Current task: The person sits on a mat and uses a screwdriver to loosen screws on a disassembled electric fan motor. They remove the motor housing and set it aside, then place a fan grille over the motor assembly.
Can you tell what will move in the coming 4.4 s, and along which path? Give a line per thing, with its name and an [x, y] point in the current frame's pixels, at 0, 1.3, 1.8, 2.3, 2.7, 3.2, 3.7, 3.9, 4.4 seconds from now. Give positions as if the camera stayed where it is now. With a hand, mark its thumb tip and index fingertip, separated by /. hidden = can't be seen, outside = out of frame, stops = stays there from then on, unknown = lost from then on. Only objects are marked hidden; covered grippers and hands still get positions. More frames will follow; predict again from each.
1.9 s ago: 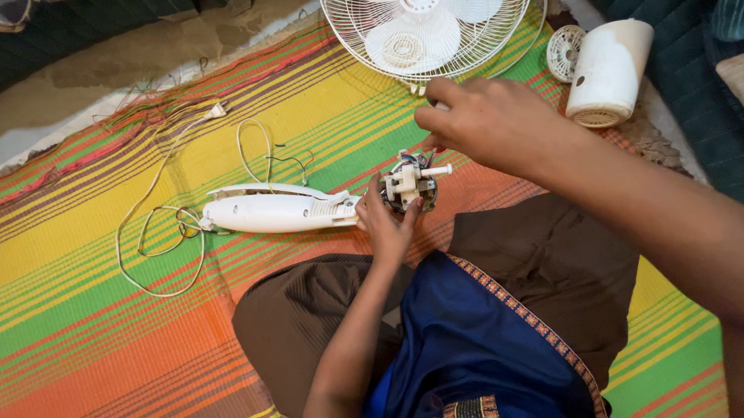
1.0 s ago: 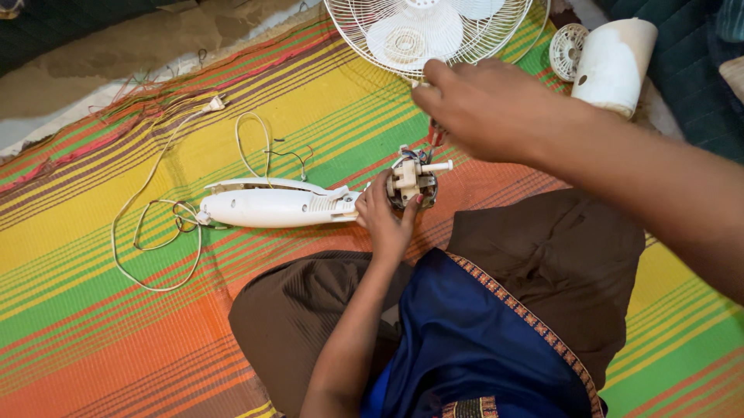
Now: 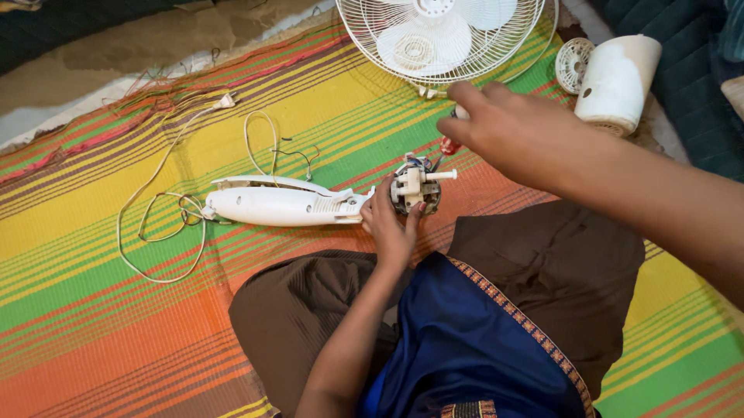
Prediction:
screwdriver with stars-and-stripes handle: [450, 143] [452, 139] [464, 115] [408, 147] [402, 157] [397, 160] [397, 167] [391, 166] [395, 159]
left hand: [422, 205]/[390, 175] [422, 209]/[393, 179] [422, 211]/[383, 183] [422, 219]/[389, 194] stops
right hand: [473, 142]/[456, 125] [466, 134]/[481, 102] [474, 114]/[500, 86] [459, 168]/[426, 138] [449, 176]/[416, 148] [445, 179]/[412, 154] [418, 192]/[419, 160] [386, 173]/[416, 152] [389, 175]/[413, 148]

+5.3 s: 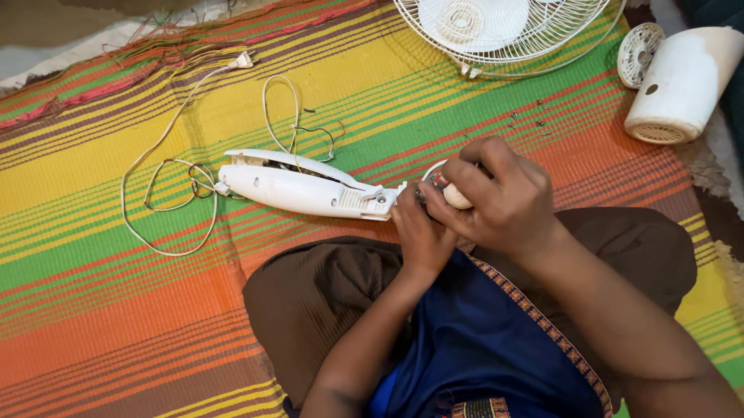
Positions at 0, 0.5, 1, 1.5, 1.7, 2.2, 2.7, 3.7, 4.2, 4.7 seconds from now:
screwdriver with stars-and-stripes handle: [445, 186] [466, 174] [468, 158] [476, 154] [466, 152] [482, 164] [460, 156] [450, 157] [456, 170] [455, 187]
left hand: [459, 209]/[419, 181] [461, 214]/[419, 172] [459, 215]/[417, 174] [458, 215]/[416, 172] [458, 214]/[413, 172] [460, 214]/[419, 171] [461, 212]/[416, 171] [459, 211]/[412, 173] [458, 211]/[410, 171] [457, 215]/[413, 214]
right hand: [423, 183]/[447, 168] [428, 179]/[444, 162] [459, 170]/[471, 131] [460, 153]/[487, 126] [478, 165]/[492, 111] [455, 171]/[478, 160] [468, 180]/[471, 130] [449, 172]/[453, 139] [468, 206]/[482, 156] [432, 188]/[492, 169]

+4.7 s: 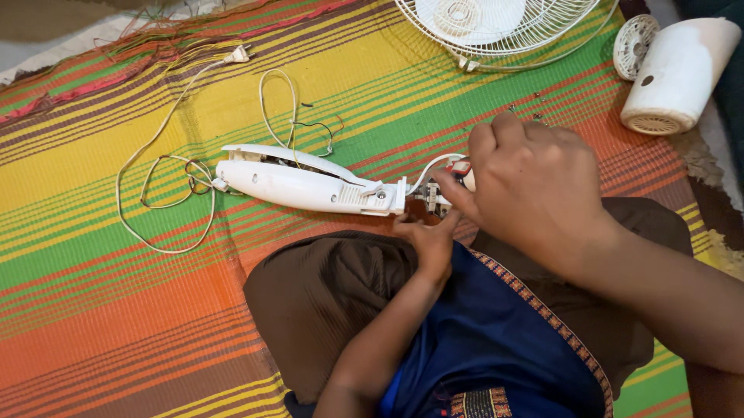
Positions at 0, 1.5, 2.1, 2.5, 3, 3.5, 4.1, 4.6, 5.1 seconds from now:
white fan stand with exposed motor: [336, 195] [260, 210] [253, 190] [249, 194] [248, 195] [248, 193] [250, 193] [249, 198] [248, 201]
screwdriver with stars-and-stripes handle: [460, 172] [461, 195] [478, 180] [483, 168] [483, 160] stops
left hand: [458, 207]/[414, 207] [412, 189]/[383, 168] [418, 176]/[384, 161] stops
right hand: [437, 173]/[497, 154] [496, 228]/[496, 193] [522, 175]/[515, 176] [511, 183]/[516, 167] [517, 174]/[527, 155] [523, 156]/[529, 153] [526, 156]/[531, 165] [519, 164]/[536, 159] [517, 173]/[536, 149]

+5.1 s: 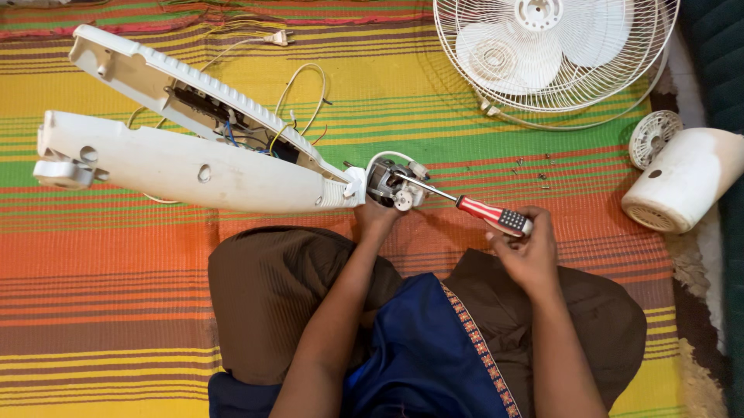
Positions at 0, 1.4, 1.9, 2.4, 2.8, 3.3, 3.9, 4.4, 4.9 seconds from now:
white fan stand with exposed motor: [242, 179] [240, 181] [250, 143] [294, 86] [279, 97] stops
screwdriver with stars-and-stripes handle: [468, 204] [465, 211] [469, 203] [474, 195] [472, 197] [481, 182] stops
left hand: [411, 204]/[377, 184] [411, 203]/[380, 187] [415, 195]/[387, 176] [416, 186]/[349, 171] [413, 194]/[351, 178] [414, 194]/[353, 177] [414, 194]/[347, 181] stops
right hand: [494, 229]/[519, 212] [505, 228]/[503, 235] [504, 222]/[511, 217] [513, 207]/[519, 204] [500, 210]/[517, 201] [528, 203]/[536, 186] stops

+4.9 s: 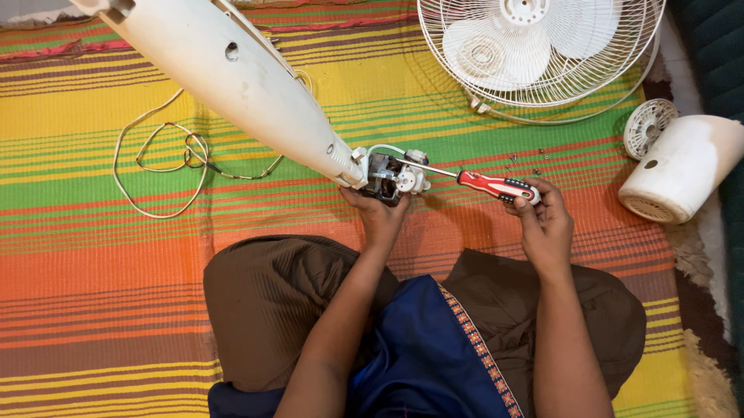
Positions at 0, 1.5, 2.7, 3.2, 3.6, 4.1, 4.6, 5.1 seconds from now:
white fan stand with exposed motor: [267, 102] [266, 100] [262, 109] [254, 114] [254, 119] [252, 121] stops
screwdriver with stars-and-stripes handle: [470, 179] [469, 179] [468, 184] [467, 185] [467, 181] [465, 185] [462, 193] [464, 187]
right hand: [520, 197]/[525, 180] [518, 197]/[524, 181] [510, 194]/[519, 182] [521, 183]/[510, 199] [514, 201]/[527, 181] [515, 190]/[517, 195] [509, 201]/[503, 216] [506, 206]/[518, 194]

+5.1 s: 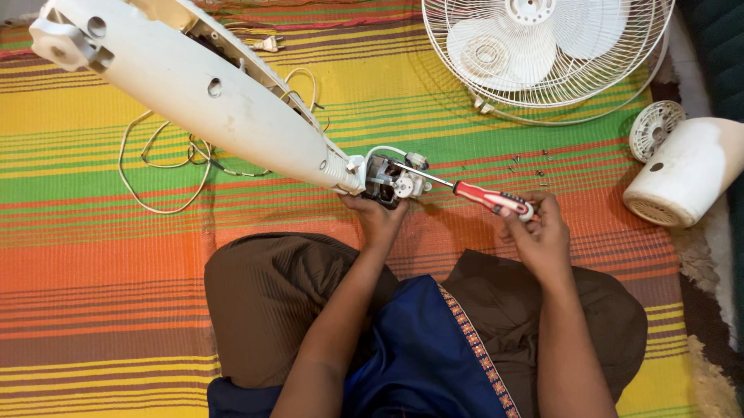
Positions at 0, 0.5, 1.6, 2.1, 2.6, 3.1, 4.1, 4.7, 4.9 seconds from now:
white fan stand with exposed motor: [251, 125] [250, 128] [246, 129] [248, 130] [249, 132] [251, 130] [251, 135] [250, 141] [249, 144]
left hand: [407, 196]/[337, 187] [406, 197]/[339, 187] [406, 198]/[337, 187] [406, 198]/[337, 188] [407, 198]/[337, 189] [406, 198]/[337, 189] [406, 199]/[341, 188] [406, 198]/[352, 188] [405, 199]/[349, 188]
right hand: [508, 210]/[520, 199] [496, 228]/[504, 203] [514, 205]/[496, 224] [509, 208]/[503, 219] [511, 203]/[516, 198] [497, 215]/[508, 201] [499, 209]/[514, 191] [506, 201]/[511, 193] [496, 214]/[512, 195]

